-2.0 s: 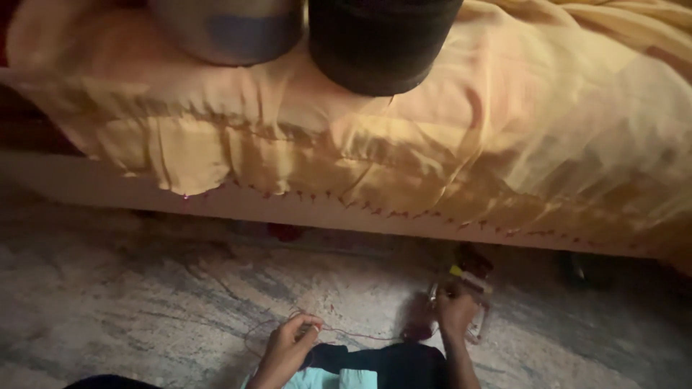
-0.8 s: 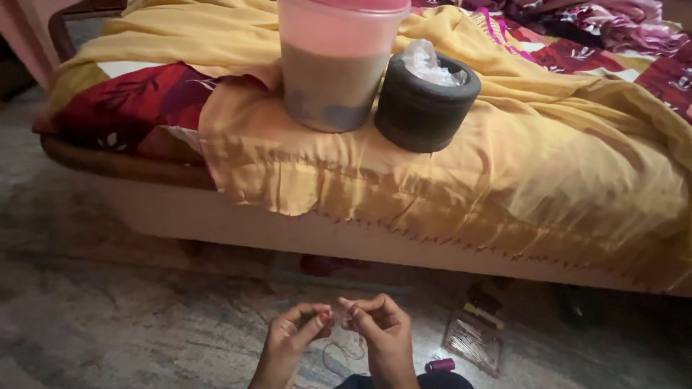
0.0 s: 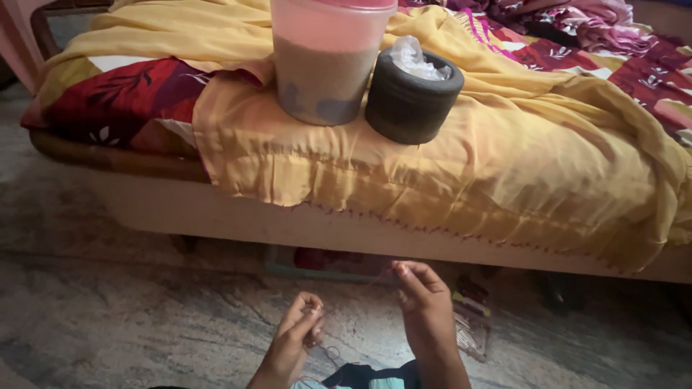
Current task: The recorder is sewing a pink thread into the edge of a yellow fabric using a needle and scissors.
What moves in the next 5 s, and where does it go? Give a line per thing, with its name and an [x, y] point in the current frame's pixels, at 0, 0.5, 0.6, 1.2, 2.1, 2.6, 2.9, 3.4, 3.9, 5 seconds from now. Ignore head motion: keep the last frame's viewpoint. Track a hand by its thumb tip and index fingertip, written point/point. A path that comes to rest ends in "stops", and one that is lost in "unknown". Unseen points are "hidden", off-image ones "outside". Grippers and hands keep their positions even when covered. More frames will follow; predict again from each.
pink thread with sewing needle: [355, 292] [356, 290] [354, 288] [376, 340] [339, 312] [345, 315] [339, 328] [336, 319] [321, 307] [271, 229]
left hand: [317, 310]/[319, 309] [313, 305]/[317, 305] [307, 300]/[313, 298] [306, 322]/[309, 320] [322, 307]/[334, 305] [332, 308]/[342, 306] [326, 327]/[332, 321] [332, 320]/[333, 314] [309, 311]/[308, 305] [256, 218]/[251, 219]
right hand: [401, 272]/[400, 268] [419, 268]/[417, 266] [421, 267]/[419, 267] [481, 273]/[481, 272] [347, 317]/[344, 310] [351, 323]/[349, 315] [345, 335]/[343, 327] [342, 320]/[340, 309] [332, 294]/[329, 289] [270, 234]/[270, 225]

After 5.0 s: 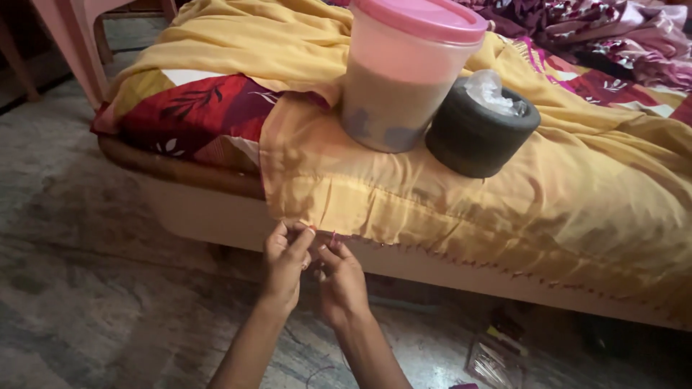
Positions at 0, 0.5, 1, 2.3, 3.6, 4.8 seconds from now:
pink thread with sewing needle: [321, 242] [319, 239] [318, 237] [320, 230] [317, 226] [321, 249]
left hand: [309, 231]/[304, 231] [309, 228]/[304, 228] [308, 229]/[302, 229] [309, 224]/[304, 224] [313, 224]/[306, 225] [315, 253]/[322, 249]
right hand: [321, 247]/[320, 238] [317, 243]/[316, 233] [316, 241]/[313, 233] [319, 237]/[318, 231] [329, 233]/[337, 225] [374, 380]/[375, 379]

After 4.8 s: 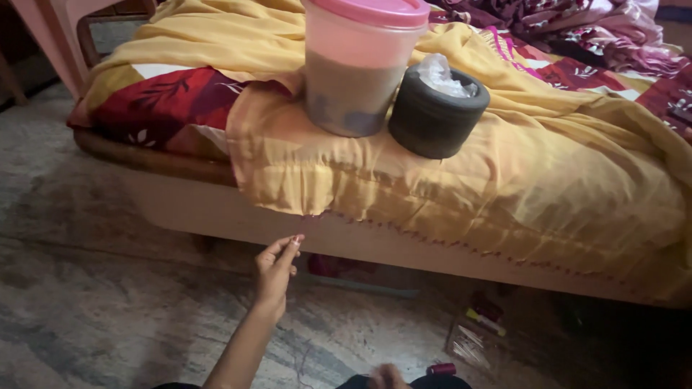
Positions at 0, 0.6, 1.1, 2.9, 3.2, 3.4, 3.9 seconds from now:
pink thread with sewing needle: [307, 240] [337, 247] [322, 252] [328, 276] [321, 278] [300, 235] [298, 258]
left hand: [297, 242]/[303, 238] [301, 227]/[303, 225] [297, 225]/[302, 224] [302, 227]/[302, 229] [294, 231]/[295, 227] [292, 238]/[295, 236] [290, 280]/[285, 278]

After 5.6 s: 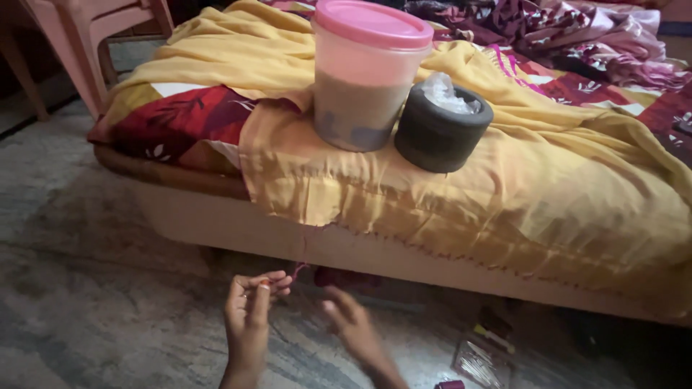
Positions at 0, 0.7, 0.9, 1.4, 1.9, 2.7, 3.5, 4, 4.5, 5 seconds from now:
pink thread with sewing needle: [298, 267] [313, 235] [312, 238] [323, 237] [311, 236] [321, 221] [303, 230] [303, 250] [303, 247] [324, 237]
left hand: [262, 282]/[265, 283] [312, 240]/[312, 240] [312, 249]/[311, 251] [297, 243]/[300, 246] [301, 231]/[310, 241] [316, 226]/[317, 219] [294, 245]/[295, 241] [296, 262]/[297, 268] [295, 263]/[299, 266] [300, 250]/[302, 250]

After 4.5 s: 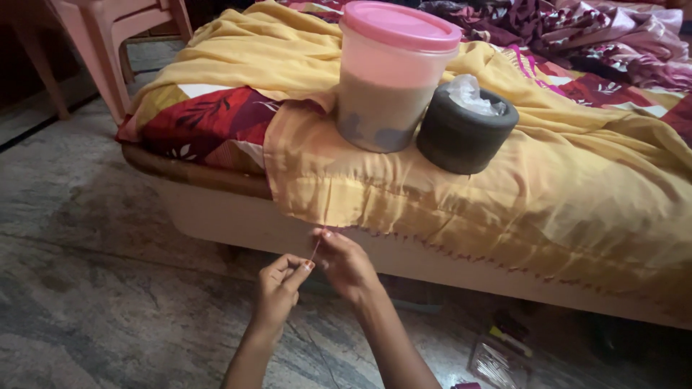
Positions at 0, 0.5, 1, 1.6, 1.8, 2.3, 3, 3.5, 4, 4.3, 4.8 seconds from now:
pink thread with sewing needle: [316, 249] [336, 238] [335, 233] [340, 227] [342, 227] [331, 221] [330, 235] [328, 238] [332, 238] [329, 227] [343, 228]
left hand: [307, 264]/[311, 268] [313, 252]/[315, 252] [325, 229]/[331, 234] [338, 233]/[337, 228] [338, 228]/[338, 224] [330, 221]/[332, 225] [312, 245]/[312, 251] [314, 232]/[318, 231] [325, 240]/[322, 241] [323, 211]/[329, 230] [335, 233]/[338, 230]
right hand: [327, 234]/[316, 231] [340, 242]/[343, 239] [345, 247]/[342, 238] [347, 223]/[345, 224] [350, 223]/[347, 225] [341, 227]/[336, 221] [341, 243]/[334, 242] [342, 241]/[335, 240] [343, 241]/[340, 242] [343, 251]/[336, 233] [345, 237]/[348, 235]

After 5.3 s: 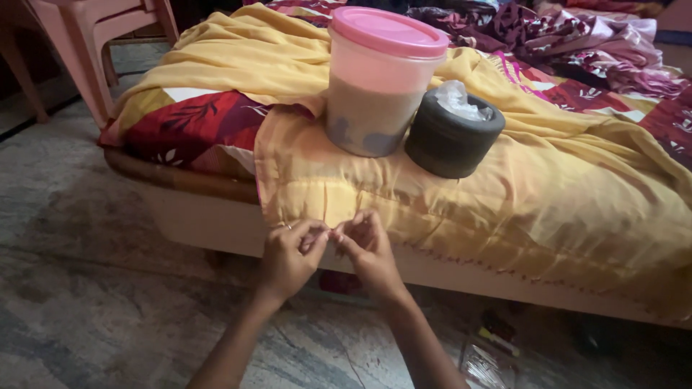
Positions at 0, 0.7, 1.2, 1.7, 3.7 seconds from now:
pink thread with sewing needle: [331, 231] [324, 231] [323, 243] stops
left hand: [325, 233]/[324, 229] [318, 230]/[322, 232] [306, 251]/[306, 252] [309, 248]/[311, 251] [314, 246]/[317, 245]
right hand: [337, 232]/[344, 224] [331, 243]/[329, 232] [328, 250]/[326, 247] [337, 239]/[330, 242] unknown

